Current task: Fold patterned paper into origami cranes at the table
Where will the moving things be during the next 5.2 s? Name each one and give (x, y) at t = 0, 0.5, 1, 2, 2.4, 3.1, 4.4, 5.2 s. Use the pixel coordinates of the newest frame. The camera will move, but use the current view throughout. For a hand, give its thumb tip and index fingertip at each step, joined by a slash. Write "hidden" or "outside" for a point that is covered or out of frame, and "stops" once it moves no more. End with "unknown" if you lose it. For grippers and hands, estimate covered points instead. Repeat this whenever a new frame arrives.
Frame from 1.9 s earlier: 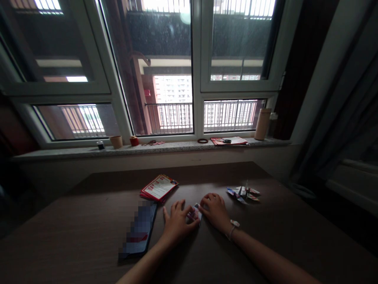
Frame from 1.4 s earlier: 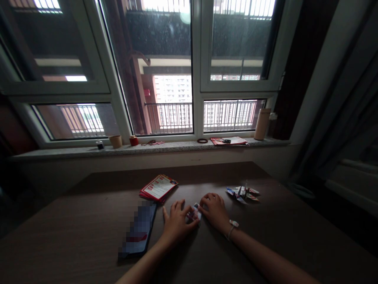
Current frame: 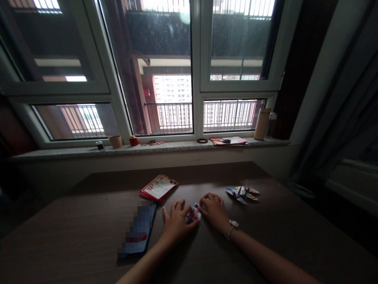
right hand: (199, 207)/(200, 206) (199, 206)/(200, 207) (199, 207)/(200, 206) (203, 204)/(202, 205) (203, 206)/(202, 206) (206, 205)/(200, 206) (202, 210)/(200, 206) (202, 212)/(202, 212)

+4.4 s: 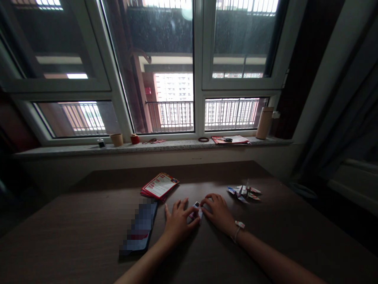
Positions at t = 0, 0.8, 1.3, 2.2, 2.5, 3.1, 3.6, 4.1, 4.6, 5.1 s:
right hand: (203, 208)/(201, 205) (203, 210)/(203, 211) (202, 216)/(203, 211) (199, 227)/(201, 210) (199, 222)/(203, 211) (200, 222)/(203, 210) (202, 217)/(203, 210) (201, 213)/(203, 210) stops

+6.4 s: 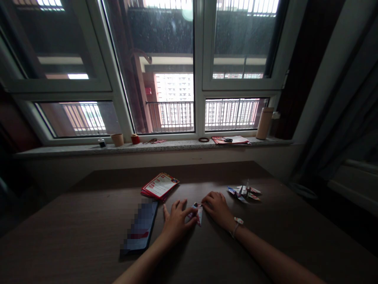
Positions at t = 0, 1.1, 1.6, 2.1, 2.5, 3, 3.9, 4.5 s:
right hand: (204, 204)/(202, 204) (203, 210)/(197, 207) (202, 214)/(199, 214) (201, 213)/(199, 215) (201, 212)/(199, 215) stops

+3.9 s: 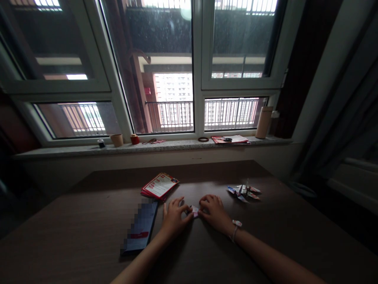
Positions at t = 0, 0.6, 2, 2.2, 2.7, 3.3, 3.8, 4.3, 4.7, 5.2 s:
left hand: (191, 215)/(191, 212) (191, 214)/(191, 212) (191, 212)/(191, 212) (191, 212)/(191, 211) (192, 218)/(193, 217) (195, 223)/(196, 220) (195, 221)/(195, 220) (196, 221)/(196, 217) stops

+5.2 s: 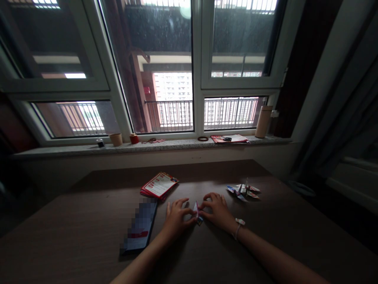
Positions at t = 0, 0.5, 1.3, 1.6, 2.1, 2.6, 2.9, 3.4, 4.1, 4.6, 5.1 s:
right hand: (199, 212)/(200, 210) (198, 212)/(199, 209) (202, 212)/(199, 208) (202, 214)/(200, 210) (204, 217)/(201, 210) (201, 217)/(202, 212) (200, 216)/(202, 212) (203, 212)/(202, 212) (202, 211)/(202, 212) (203, 211)/(202, 212) (204, 207)/(202, 206)

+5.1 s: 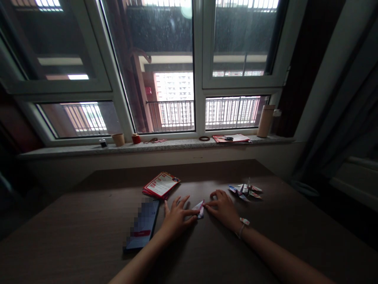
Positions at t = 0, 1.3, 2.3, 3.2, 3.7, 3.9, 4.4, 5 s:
right hand: (206, 206)/(204, 205) (207, 206)/(202, 201) (203, 205)/(204, 203) (202, 217)/(203, 202) (204, 205)/(205, 204) (204, 207)/(205, 204) (202, 216)/(205, 203) (203, 212)/(207, 206)

